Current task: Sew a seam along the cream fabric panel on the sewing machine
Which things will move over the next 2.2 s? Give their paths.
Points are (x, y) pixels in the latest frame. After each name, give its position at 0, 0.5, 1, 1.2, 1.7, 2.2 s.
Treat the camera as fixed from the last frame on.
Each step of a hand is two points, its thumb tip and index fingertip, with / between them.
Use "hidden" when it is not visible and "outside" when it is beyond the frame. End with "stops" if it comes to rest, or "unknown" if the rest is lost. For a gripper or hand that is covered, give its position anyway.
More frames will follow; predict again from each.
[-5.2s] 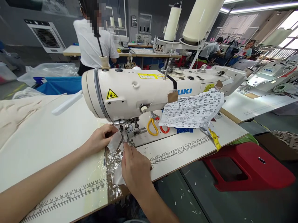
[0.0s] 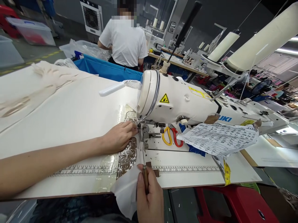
cream-white fabric panel: (130, 180) (129, 170) (127, 165) (126, 162) (117, 166) (130, 151)
wooden-handled awl: (145, 170) (142, 158) (141, 152) (139, 152) (120, 165) (142, 145)
left hand: (130, 135)/(139, 134) (129, 136)/(139, 134) (130, 140)/(137, 137) (130, 140)/(137, 135) (137, 131)/(135, 133) (137, 129)/(135, 132)
right hand: (142, 174)/(137, 167) (141, 163)/(136, 158) (140, 156)/(136, 151) (141, 157)/(136, 149) (127, 171)/(121, 159) (147, 151)/(143, 143)

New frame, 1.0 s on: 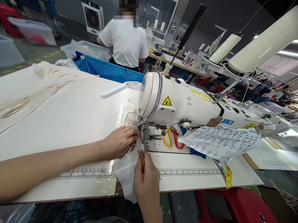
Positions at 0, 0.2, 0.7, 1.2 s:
cream-white fabric panel: (128, 167) (127, 164) (118, 169) (130, 153)
wooden-handled awl: (142, 155) (140, 154) (121, 169) (143, 147)
left hand: (130, 142)/(138, 139) (130, 142)/(138, 136) (137, 133)/(135, 135) (138, 131)/(136, 133)
right hand: (141, 158)/(137, 153) (142, 159)/(137, 151) (128, 175)/(122, 162) (148, 154)/(143, 145)

